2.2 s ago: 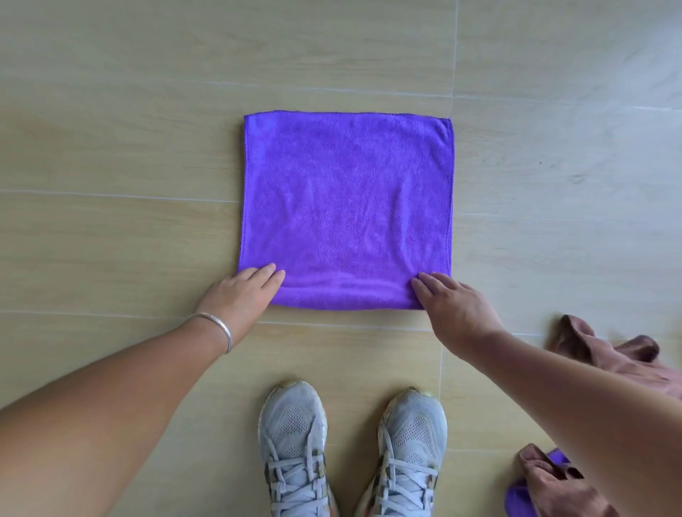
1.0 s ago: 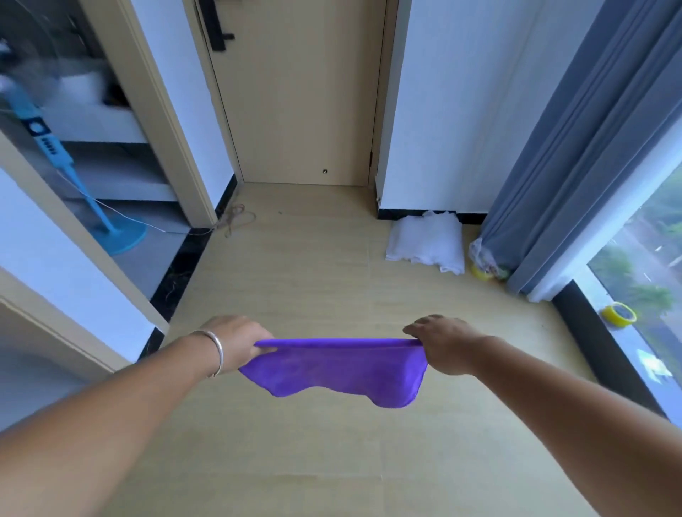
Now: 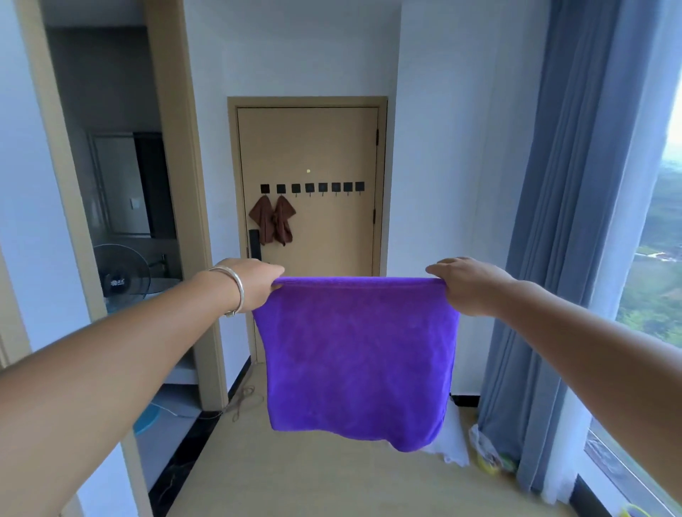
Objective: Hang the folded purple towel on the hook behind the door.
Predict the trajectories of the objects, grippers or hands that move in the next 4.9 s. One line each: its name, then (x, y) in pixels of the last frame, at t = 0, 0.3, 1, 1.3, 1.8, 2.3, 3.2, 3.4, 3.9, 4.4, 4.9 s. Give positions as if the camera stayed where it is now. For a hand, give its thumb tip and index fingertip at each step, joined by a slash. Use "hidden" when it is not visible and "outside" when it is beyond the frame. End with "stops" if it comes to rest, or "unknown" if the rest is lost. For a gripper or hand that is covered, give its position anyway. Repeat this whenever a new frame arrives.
purple towel: (357, 360) (372, 356) (319, 311) (288, 286) (279, 281) (295, 245) (277, 228) (270, 228) (277, 225) (292, 217) (288, 212)
left hand: (273, 278)/(264, 287) (275, 258)/(294, 227) (247, 253)/(266, 227) (231, 243)/(244, 224) (228, 243)/(239, 232) (251, 216)/(256, 217) (242, 209)/(245, 210) (242, 212)/(244, 212) (253, 208)/(255, 209) (268, 205)/(270, 200) (272, 199)/(279, 192)
right hand: (458, 281)/(432, 277) (468, 261)/(443, 240) (389, 241)/(375, 217) (354, 236)/(344, 223) (334, 235)/(328, 234) (339, 213)/(331, 207) (311, 207)/(306, 204) (306, 209)/(303, 208) (309, 206)/(305, 205) (317, 202)/(311, 200) (316, 198)/(308, 198)

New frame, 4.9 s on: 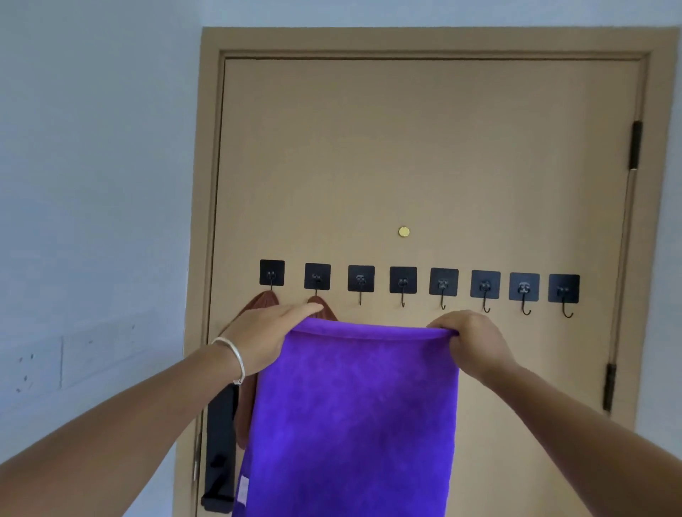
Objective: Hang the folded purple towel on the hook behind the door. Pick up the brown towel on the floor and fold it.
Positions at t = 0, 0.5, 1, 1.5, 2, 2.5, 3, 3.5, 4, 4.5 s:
purple towel: (357, 421) (338, 373) (350, 345) (351, 359) (359, 354) (366, 355) (366, 355) hidden hidden hidden
left hand: (283, 330)/(318, 305) (300, 311)/(329, 305) (311, 290)/(336, 274) (334, 325)/(344, 314) (331, 336)/(334, 336) (423, 295)/(430, 270) (565, 341)/(578, 308) outside unknown
right hand: (465, 341)/(428, 335) (397, 325)/(399, 319) (400, 299)/(378, 288) (376, 329)/(372, 316) (379, 347)/(377, 342) (475, 305)/(469, 291) (656, 359)/(650, 333) outside unknown

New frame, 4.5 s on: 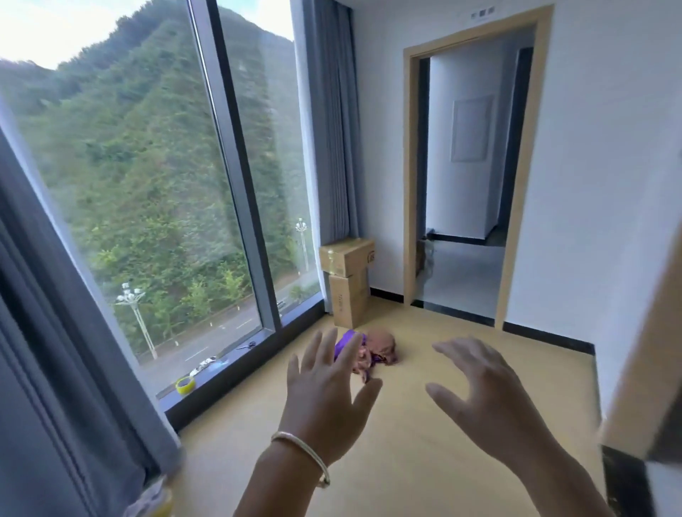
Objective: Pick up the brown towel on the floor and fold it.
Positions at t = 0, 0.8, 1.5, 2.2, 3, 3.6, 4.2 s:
left hand: (379, 374)/(359, 324) (479, 347)/(466, 313) (445, 285)/(440, 266) (510, 250)/(505, 234) (519, 225)/(515, 215) (505, 217)/(500, 210) (478, 213)/(469, 206)
right hand: (427, 384)/(430, 344) (514, 361)/(519, 339) (476, 288)/(485, 271) (535, 256)/(542, 243) (542, 227)/(547, 219) (519, 218)/(520, 212) (489, 214)/(484, 210)

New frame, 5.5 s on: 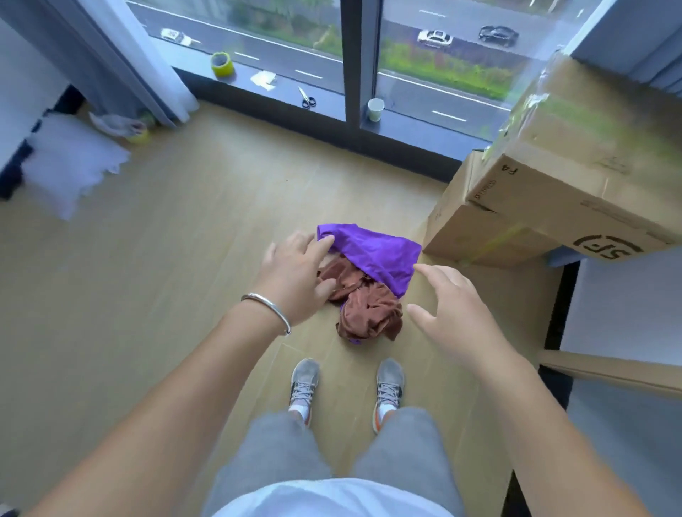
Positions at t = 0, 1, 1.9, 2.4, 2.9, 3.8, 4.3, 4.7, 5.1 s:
brown towel: (343, 278) (330, 280) (310, 286) (218, 257) (133, 293) (263, 372) (171, 357) (67, 348) (183, 357)
left hand: (333, 274)/(329, 232) (298, 299)/(294, 282) (270, 299)/(277, 295) (130, 271)/(134, 266) (67, 341)/(59, 342) (225, 449)/(228, 440) (43, 438)/(56, 431) outside (152, 448)/(157, 439)
right hand: (410, 304)/(415, 262) (332, 299)/(329, 285) (318, 279)/(316, 277) (209, 226)/(210, 227) (150, 260)/(142, 260) (274, 354)/(276, 353) (136, 292)/(138, 291) (72, 274)/(69, 276) (216, 334)/(208, 333)

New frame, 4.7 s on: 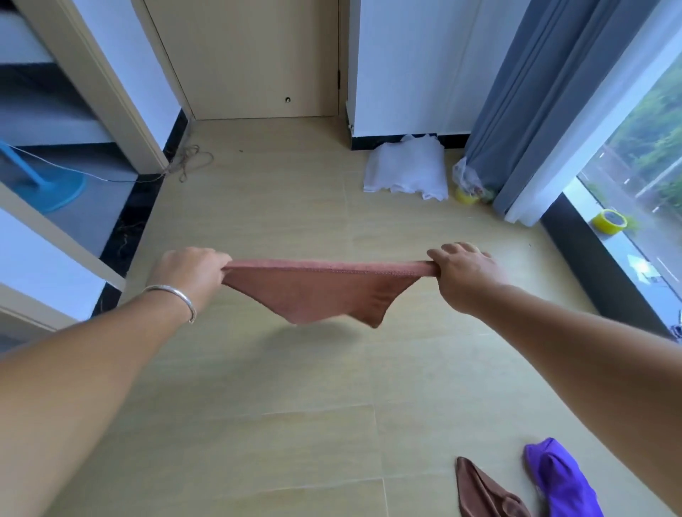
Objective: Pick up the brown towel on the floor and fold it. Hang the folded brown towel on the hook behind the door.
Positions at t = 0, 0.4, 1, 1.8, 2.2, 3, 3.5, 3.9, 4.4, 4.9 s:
brown towel: (330, 289) (336, 389) (340, 469) (339, 453) (340, 453) (331, 444) (313, 343) (306, 154) hidden hidden
left hand: (215, 262)/(220, 269) (252, 456)/(261, 449) outside/(275, 513) outside/(320, 484) outside/(313, 506) (255, 453)/(268, 429) (168, 335)/(193, 323) outside unknown
right hand: (445, 265)/(430, 259) (422, 447)/(408, 424) (422, 506)/(411, 507) (371, 496)/(364, 463) outside/(376, 481) (391, 432)/(386, 426) (417, 321)/(407, 297) outside/(525, 28) unknown

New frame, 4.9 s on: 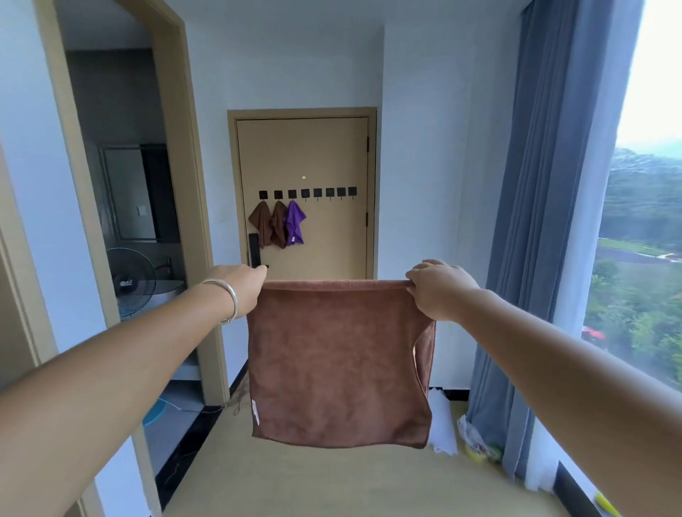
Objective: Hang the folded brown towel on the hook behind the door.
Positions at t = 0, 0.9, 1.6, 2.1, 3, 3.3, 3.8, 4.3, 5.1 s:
brown towel: (341, 362) (277, 305) (271, 286) (275, 270) (272, 247) (280, 243) (295, 233) (299, 227) (302, 217)
left hand: (240, 285)/(253, 283) (214, 254)/(224, 256) (220, 242)/(228, 245) (232, 233)/(238, 235) (241, 224)/(246, 224) (250, 220)/(254, 220) (270, 215)/(274, 217) (280, 208)/(287, 205) (289, 200)/(295, 194)
right hand: (409, 278)/(411, 283) (327, 244)/(329, 247) (307, 236)/(310, 238) (306, 230)/(307, 230) (296, 220)/(298, 221) (302, 216)/(303, 217) (317, 213)/(315, 212) (319, 206)/(314, 207) (314, 200)/(309, 196)

